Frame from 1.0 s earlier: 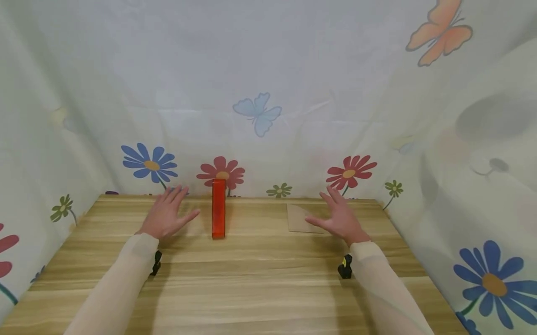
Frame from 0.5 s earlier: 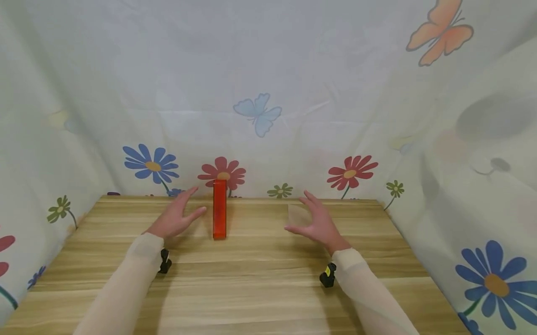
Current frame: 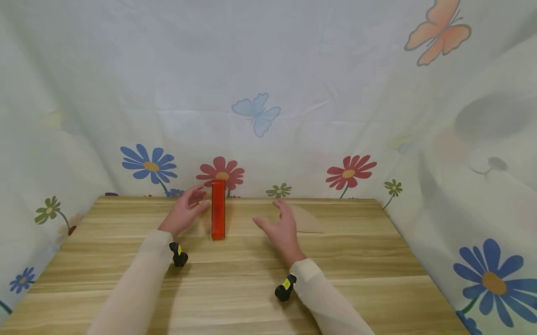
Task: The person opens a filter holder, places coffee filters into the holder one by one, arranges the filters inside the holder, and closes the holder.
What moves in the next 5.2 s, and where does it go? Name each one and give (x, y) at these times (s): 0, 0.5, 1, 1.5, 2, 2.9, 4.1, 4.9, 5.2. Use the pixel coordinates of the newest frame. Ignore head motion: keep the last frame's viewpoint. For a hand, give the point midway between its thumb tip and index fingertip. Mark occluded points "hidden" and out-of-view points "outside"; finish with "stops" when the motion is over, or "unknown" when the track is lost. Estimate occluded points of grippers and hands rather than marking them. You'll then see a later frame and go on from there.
orange filter holder with hinged lid: (218, 210) (218, 210) (218, 211) (218, 209) (219, 208) (226, 212) (243, 243) (246, 256) (247, 258)
left hand: (213, 193) (219, 185) (225, 185) (229, 186) (230, 186) (231, 191) (238, 229) (242, 246) (242, 250)
right hand: (268, 208) (242, 211) (227, 211) (224, 213) (221, 213) (230, 218) (254, 244) (258, 258) (258, 259)

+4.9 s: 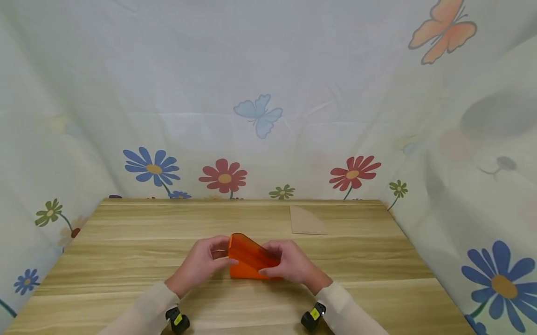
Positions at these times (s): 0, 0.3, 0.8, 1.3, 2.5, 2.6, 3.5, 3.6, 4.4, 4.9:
right hand: (261, 260) (261, 262) (261, 264) (241, 245) (260, 234) (267, 232) (309, 233) (310, 234) (313, 229) (313, 210)

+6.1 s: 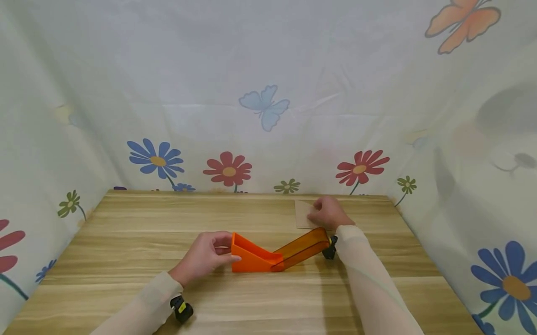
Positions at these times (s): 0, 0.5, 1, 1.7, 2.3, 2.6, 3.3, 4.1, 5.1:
brown paper coffee filter: (307, 216) (306, 216) (306, 215) (307, 216) (307, 216) (307, 216) (304, 211) (274, 227) (257, 245)
right hand: (313, 211) (313, 212) (313, 209) (314, 212) (318, 213) (318, 212) (313, 209) (290, 224) (266, 242)

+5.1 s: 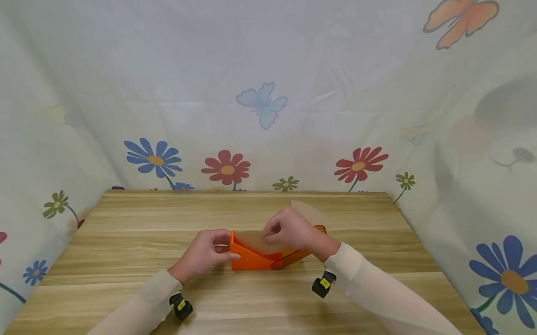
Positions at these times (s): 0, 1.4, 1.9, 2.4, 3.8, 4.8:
right hand: (266, 240) (263, 253) (267, 254) (273, 239) (310, 205) (312, 210)

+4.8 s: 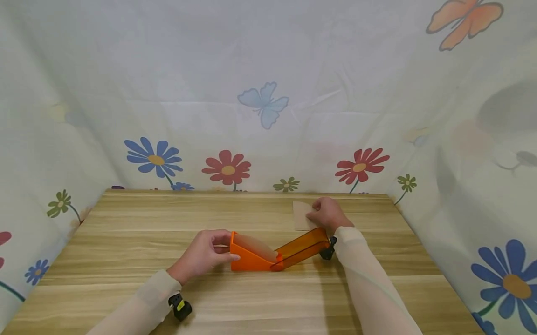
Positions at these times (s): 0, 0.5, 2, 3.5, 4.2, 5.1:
brown paper coffee filter: (305, 217) (305, 216) (306, 216) (293, 208) (274, 217) (263, 233)
right hand: (313, 212) (314, 209) (316, 215) (306, 206) (287, 217) (273, 228)

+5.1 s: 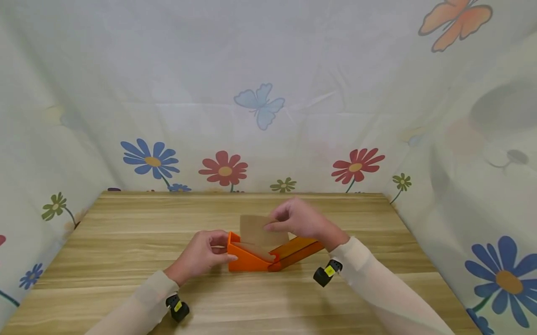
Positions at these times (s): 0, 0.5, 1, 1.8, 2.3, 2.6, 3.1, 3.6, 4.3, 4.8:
brown paper coffee filter: (260, 234) (252, 238) (251, 242) (251, 247) (251, 247) hidden hidden hidden hidden hidden
right hand: (270, 229) (263, 236) (260, 244) (264, 253) (265, 257) (267, 248) (286, 215) (306, 199) (310, 208) (309, 211)

